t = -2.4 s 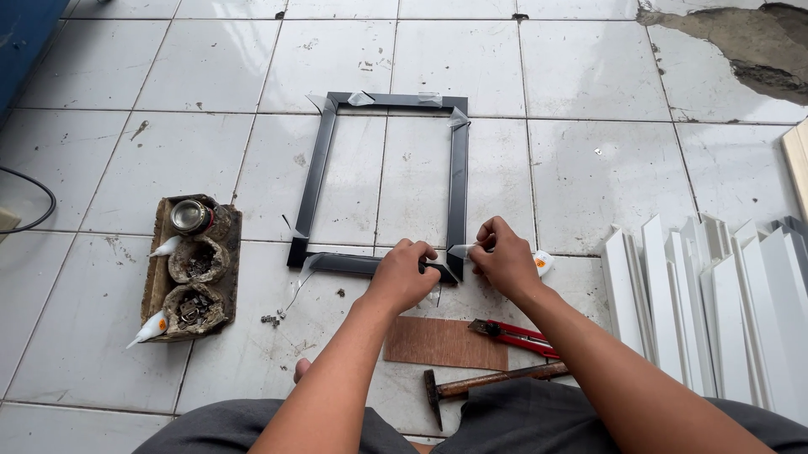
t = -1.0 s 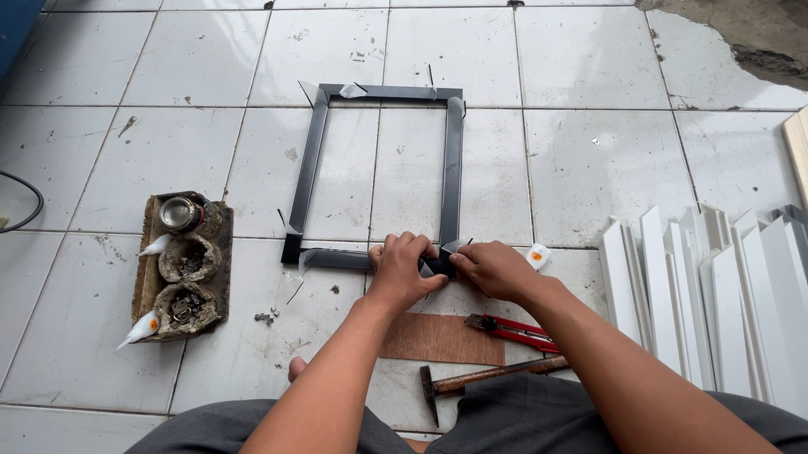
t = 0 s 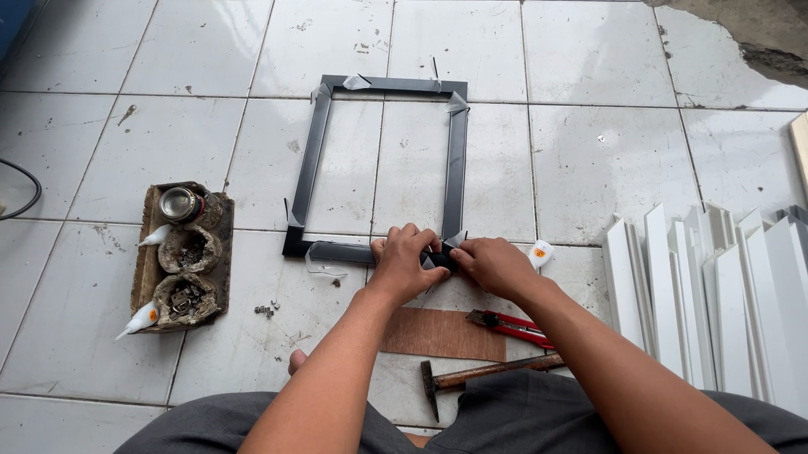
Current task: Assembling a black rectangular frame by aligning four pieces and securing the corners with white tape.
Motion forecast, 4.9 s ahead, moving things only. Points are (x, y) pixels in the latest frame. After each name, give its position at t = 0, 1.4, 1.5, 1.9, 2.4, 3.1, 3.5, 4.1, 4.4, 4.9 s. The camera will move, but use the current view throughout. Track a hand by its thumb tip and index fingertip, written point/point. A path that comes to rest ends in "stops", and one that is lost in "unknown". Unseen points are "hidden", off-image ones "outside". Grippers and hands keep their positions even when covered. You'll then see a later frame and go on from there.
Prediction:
left hand: (445, 273)/(437, 254) (443, 274)/(436, 254) (444, 274)/(437, 254) (444, 274)/(448, 244) (442, 273)/(460, 252) stops
right hand: (455, 249)/(462, 270) (455, 249)/(463, 271) (455, 249)/(461, 271) (456, 263)/(462, 279) (466, 278)/(467, 287) (467, 269)/(457, 282) (465, 270)/(456, 282) (465, 269)/(456, 279) (465, 269)/(457, 280) (451, 268)/(457, 282)

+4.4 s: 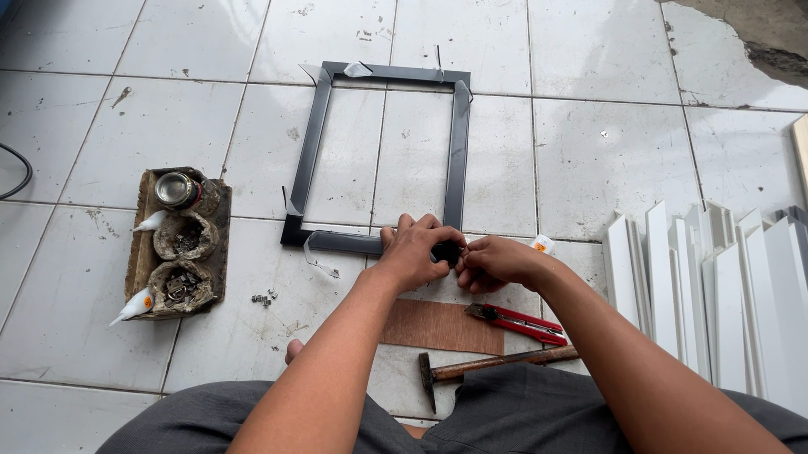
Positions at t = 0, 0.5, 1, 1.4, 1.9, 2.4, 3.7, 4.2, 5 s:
small white glue bottle: (542, 246) (542, 246) (542, 246) (542, 246) (532, 261) (504, 260) (489, 273) stops
right hand: (466, 262)/(457, 273) (452, 261)/(457, 275) (560, 256)/(559, 253) (564, 276)/(533, 247) (538, 271)/(522, 260) (510, 269)/(497, 252) (491, 281)/(485, 265) stops

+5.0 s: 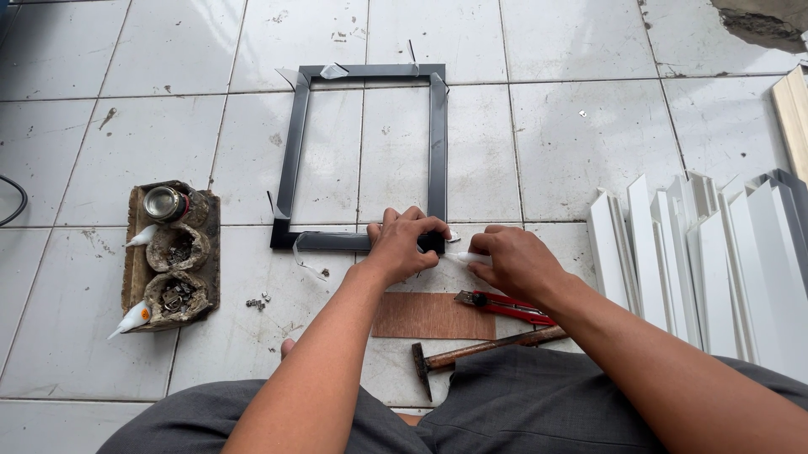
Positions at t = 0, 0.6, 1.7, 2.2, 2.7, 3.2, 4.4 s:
black L-shaped frame half: (289, 174) (289, 174) (290, 172) (280, 190) (282, 195) stops
black L-shaped frame half: (438, 143) (438, 143) (439, 142) (414, 121) stops
small white glue bottle: (473, 259) (528, 207) (540, 209) stops
red utility knife: (505, 306) (505, 306) (505, 306) (517, 268) (471, 253) (468, 253) (483, 268)
left hand: (432, 256)/(446, 238) (432, 257)/(448, 239) (433, 256)/(447, 240) (449, 227)/(458, 209) (449, 222)/(459, 203) (450, 221)/(460, 203) (443, 228)/(454, 211)
right hand: (474, 265)/(469, 250) (524, 219)/(530, 204) (470, 243)/(478, 233) (504, 264)/(520, 270) (468, 237)/(476, 258) (465, 236)/(473, 259) (479, 276)/(490, 269)

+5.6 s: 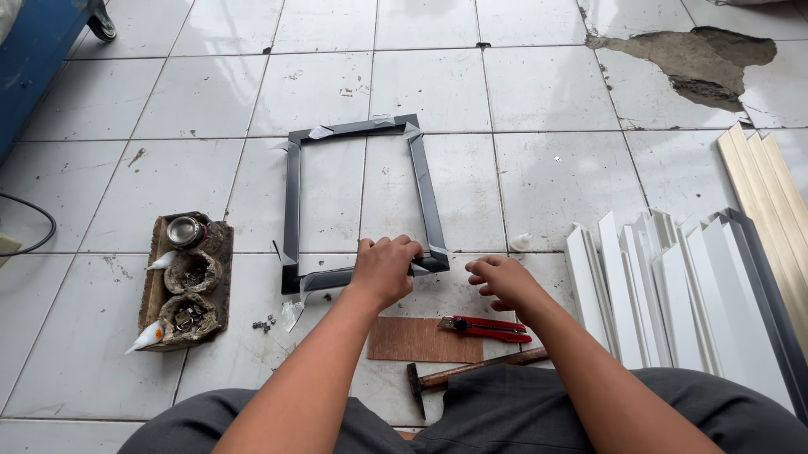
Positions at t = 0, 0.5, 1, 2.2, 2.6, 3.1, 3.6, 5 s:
black L-shaped frame half: (292, 221) (316, 182) (314, 174) (318, 85) (328, 94) (331, 76) (411, 45) (440, 39)
black L-shaped frame half: (424, 183) (470, 208) (469, 205) (532, 158) (523, 165) (576, 184) (576, 271) (580, 325)
left hand: (399, 277)/(416, 259) (407, 277)/(405, 242) (386, 252)/(363, 250) (381, 226)/(366, 213) (377, 228)/(362, 213) (405, 283)/(389, 211) (415, 272)/(391, 243) (436, 264)/(413, 243)
right hand: (468, 265)/(472, 267) (442, 250)/(438, 263) (450, 238)/(437, 249) (444, 238)/(441, 230) (440, 239)/(438, 233) (433, 246)/(435, 235) (413, 274)/(418, 255) (438, 280)/(430, 255)

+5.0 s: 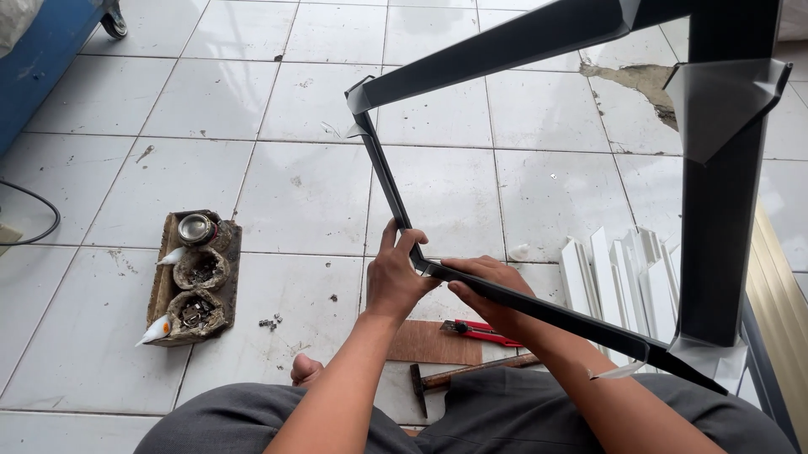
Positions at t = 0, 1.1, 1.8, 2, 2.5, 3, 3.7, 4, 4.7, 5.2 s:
black L-shaped frame half: (461, 61) (404, 154) (379, 164) (359, 169) (332, 192) (324, 198) (321, 205) (318, 212) stops
black L-shaped frame half: (581, 327) (535, 191) (516, 209) (497, 192) (478, 186) (476, 181) (460, 193) (448, 199) stops
left hand: (446, 267)/(425, 246) (397, 260)/(403, 245) (412, 282)/(417, 258) (402, 289)/(416, 268) (432, 288)/(427, 263) (431, 291)/(430, 271) stops
right hand: (450, 281)/(442, 258) (456, 243)/(454, 251) (462, 247)/(473, 240) (472, 234)/(483, 231) (472, 234)/(478, 231) (455, 259)/(480, 229) (455, 259)/(454, 267) (447, 265)/(452, 277) (445, 267)/(452, 285) (445, 267)/(451, 283)

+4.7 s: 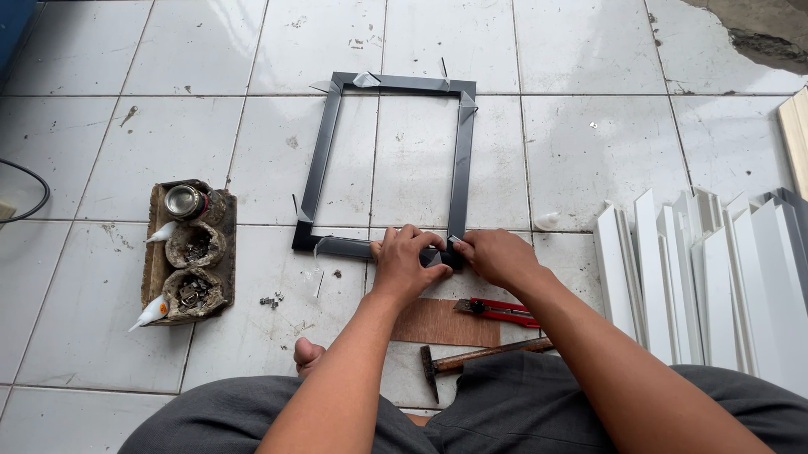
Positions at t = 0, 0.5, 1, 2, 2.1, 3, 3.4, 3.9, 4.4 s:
small white glue bottle: (547, 221) (547, 221) (547, 221) (547, 221) (547, 221) (547, 221) (547, 221) (493, 253) (481, 263)
left hand: (446, 269)/(442, 251) (445, 268)/(443, 252) (447, 268)/(442, 250) (444, 268)/(440, 251) (445, 268)/(440, 249) (449, 268)/(463, 251) (447, 259)/(461, 244) stops
right hand: (460, 241)/(469, 259) (461, 240)/(467, 258) (460, 240)/(469, 261) (460, 239)/(469, 259) (462, 239)/(470, 259) (493, 263)/(484, 263) (560, 248)/(580, 224) (492, 265)/(490, 251) (501, 272)/(495, 252)

